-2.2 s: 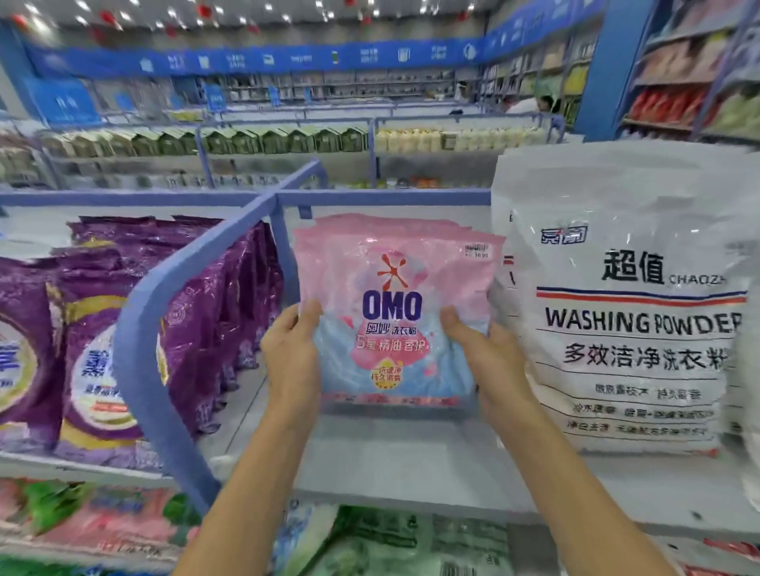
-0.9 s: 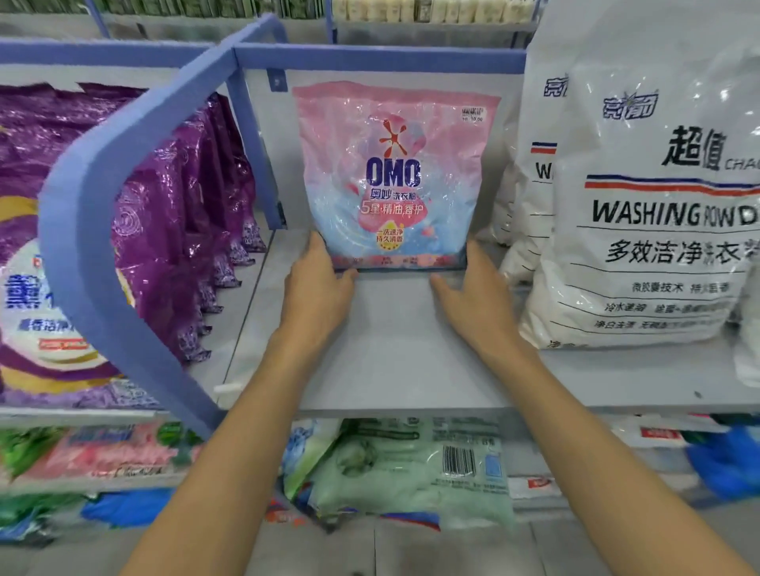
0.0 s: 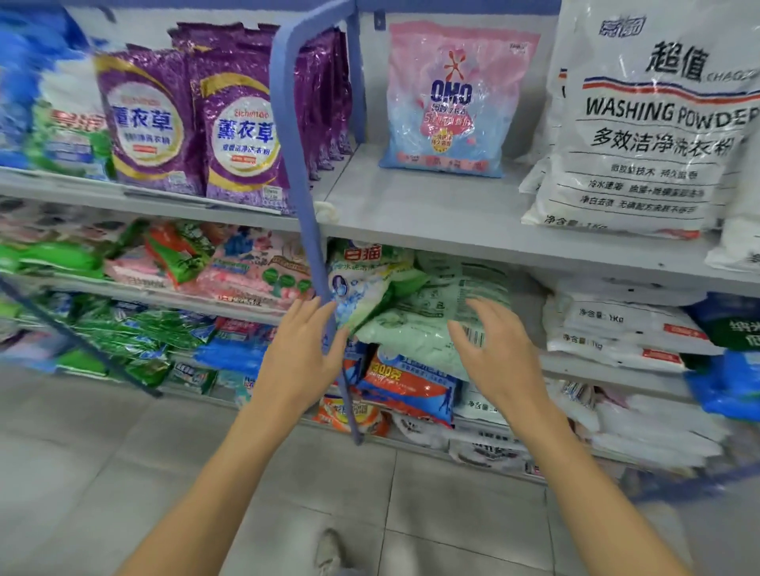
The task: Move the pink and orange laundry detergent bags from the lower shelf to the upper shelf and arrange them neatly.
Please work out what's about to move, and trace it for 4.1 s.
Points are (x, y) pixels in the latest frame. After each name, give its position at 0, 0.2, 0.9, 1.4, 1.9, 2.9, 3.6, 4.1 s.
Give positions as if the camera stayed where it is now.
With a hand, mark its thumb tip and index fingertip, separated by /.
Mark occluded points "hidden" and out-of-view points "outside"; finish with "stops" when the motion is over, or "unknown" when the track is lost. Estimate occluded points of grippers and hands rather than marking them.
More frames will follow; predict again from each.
left hand: (346, 330)/(331, 301) (290, 352)/(278, 327) outside outside outside outside outside outside
right hand: (454, 321)/(468, 298) (396, 337)/(409, 314) (40, 339)/(83, 310) outside outside outside outside outside

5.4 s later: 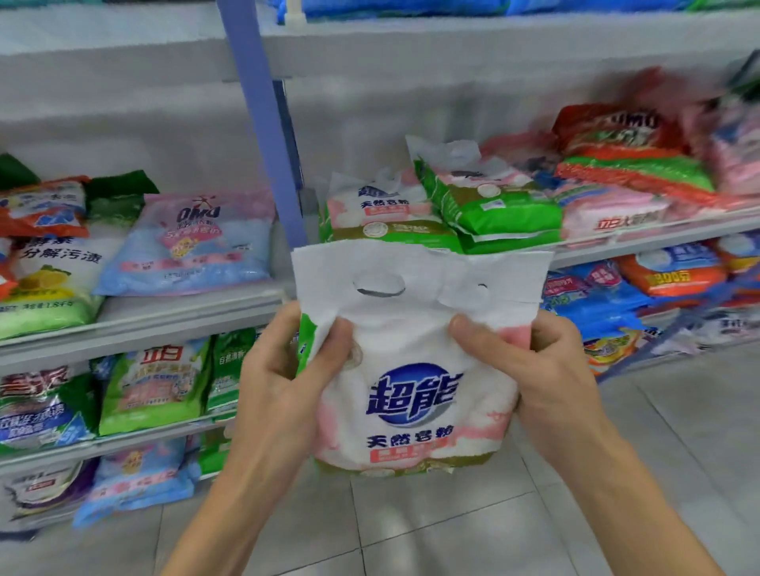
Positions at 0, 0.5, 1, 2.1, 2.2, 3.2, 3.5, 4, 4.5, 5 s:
white and green soap powder bag: (413, 374) (514, 366) (533, 346) (511, 191) (514, 173) (504, 164) stops
left hand: (362, 322)/(357, 307) (432, 302)/(455, 327) (467, 255)/(480, 267) (459, 170)/(444, 159) (467, 143)/(452, 139) (501, 192)/(461, 149) (494, 200)/(456, 170) (359, 220)/(345, 236) (342, 203)/(350, 217) (339, 204)/(337, 203)
right hand: (440, 343)/(446, 313) (603, 292)/(564, 295) (530, 432)/(505, 365) (546, 170)/(540, 173) (546, 141)/(543, 143) (542, 153)/(538, 161) (550, 170)/(552, 153) (422, 246)/(431, 258) (411, 213)/(417, 224) (418, 219)/(420, 234)

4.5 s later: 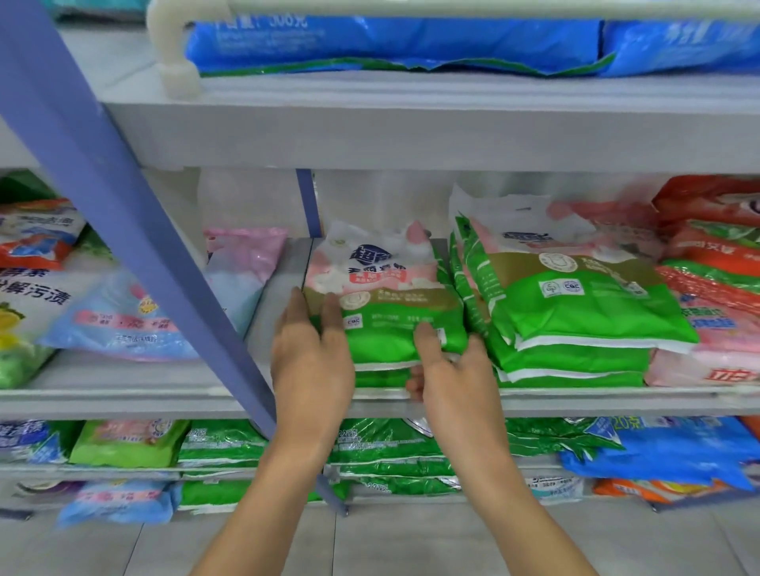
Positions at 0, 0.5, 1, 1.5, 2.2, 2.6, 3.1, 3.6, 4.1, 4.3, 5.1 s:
white and green soap powder bag: (382, 297) (382, 298) (379, 313) stops
pink and blue OMO detergent bag: (160, 299) (160, 299) (160, 299) (160, 299) (175, 299) (74, 303) outside hidden hidden hidden hidden
left hand: (328, 293)/(337, 311) (321, 297)/(327, 288) (321, 426)/(307, 371) (98, 446)/(115, 418) (113, 285)/(98, 304) outside/(7, 294) outside unknown
right hand: (420, 320)/(431, 329) (429, 330)/(436, 337) (408, 432)/(435, 392) (164, 513)/(195, 470) (180, 303)/(216, 322) (69, 299)/(136, 288) outside/(58, 420) unknown

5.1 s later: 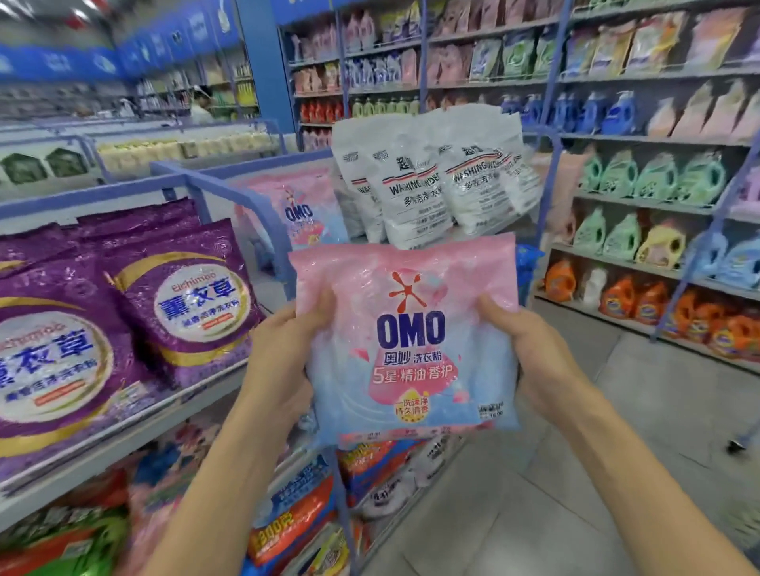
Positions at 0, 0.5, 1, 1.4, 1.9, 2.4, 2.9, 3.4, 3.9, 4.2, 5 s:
pink and blue OMO detergent bag: (410, 342) (404, 247) (343, 213) (320, 219) (319, 221) (316, 223) (318, 224) (318, 224) (318, 224) hidden hidden
left hand: (337, 293)/(345, 298) (349, 217)/(361, 219) (293, 186)/(302, 211) (292, 220)/(285, 225) (317, 240)/(298, 238) (331, 259)/(297, 236) (340, 281)/(313, 272) (404, 381)/(366, 379) outside outside unknown
right hand: (475, 295)/(458, 300) (433, 217)/(428, 226) (366, 192)/(362, 192) (341, 198)/(341, 210) (344, 238)/(350, 226) (344, 260)/(351, 237) (381, 265)/(378, 255) (437, 330)/(421, 321) (393, 453)/(373, 444) outside outside

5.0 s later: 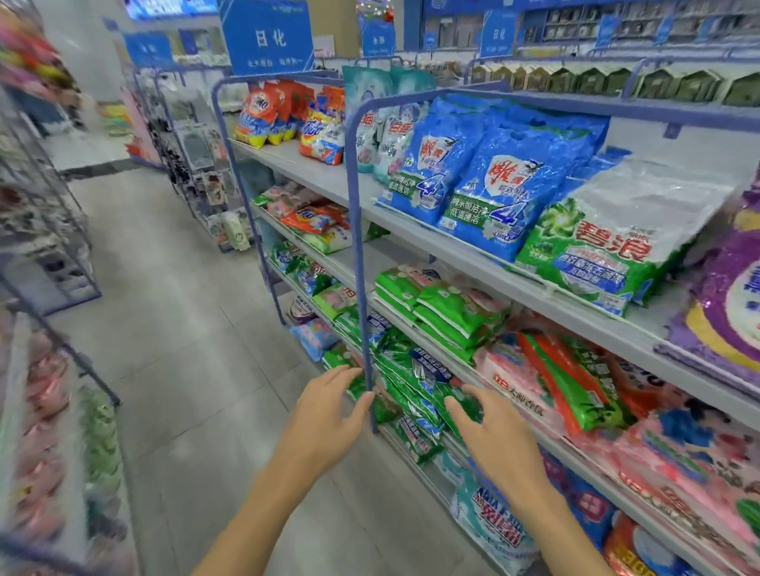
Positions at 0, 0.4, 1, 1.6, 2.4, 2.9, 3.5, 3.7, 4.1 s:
pink floral detergent pouch with spout: (289, 202) (289, 202) (289, 202) (289, 202) (289, 202) (291, 196) (267, 207) (267, 215) (249, 222)
left hand: (370, 389)/(361, 363) (299, 314)/(292, 301) (232, 248)/(231, 241) (231, 213)/(232, 211) (266, 193)/(268, 199) (278, 199)/(278, 201) (261, 210)/(264, 213) (254, 217)/(263, 221) (230, 221)/(243, 223)
right hand: (449, 395)/(460, 382) (359, 301)/(370, 295) (270, 236)/(283, 235) (260, 209)/(273, 209) (280, 194)/(292, 210) (279, 205)/(294, 205) (254, 214)/(265, 208) (261, 206)/(283, 219) (249, 227)/(260, 231)

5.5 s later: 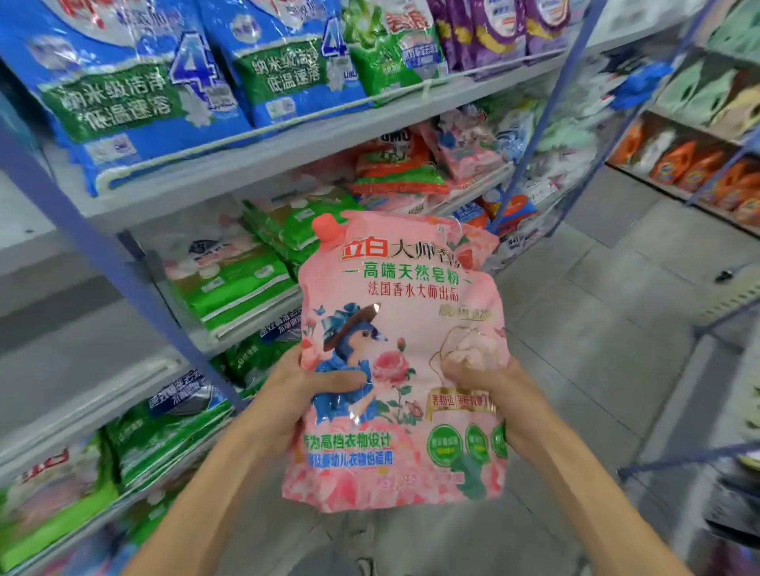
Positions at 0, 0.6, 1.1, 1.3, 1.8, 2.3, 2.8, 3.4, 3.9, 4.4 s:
pink floral detergent pouch with spout: (401, 362) (480, 282) (507, 238) (495, 234) (486, 207) (483, 178) (461, 125) (467, 118) stops
orange and green OMO detergent bag: (398, 166) (398, 166) (398, 166) (398, 166) (398, 166) (398, 166) (398, 166) (398, 166) (408, 166) (391, 200)
left hand: (368, 392)/(354, 356) (467, 283)/(448, 273) (518, 242)/(483, 240) (505, 233)/(475, 234) (498, 216)/(472, 209) (503, 187)/(475, 180) (479, 108)/(440, 122) (461, 124)/(454, 127) (406, 160)/(399, 171) (380, 197)/(373, 208)
right hand: (443, 375)/(446, 348) (517, 281)/(511, 271) (545, 228)/(529, 224) (528, 220)/(513, 215) (515, 202)/(507, 189) (510, 179)/(499, 164) (475, 114)/(465, 116) (476, 114)/(468, 105) (438, 158)/(439, 190) (431, 169)/(416, 192)

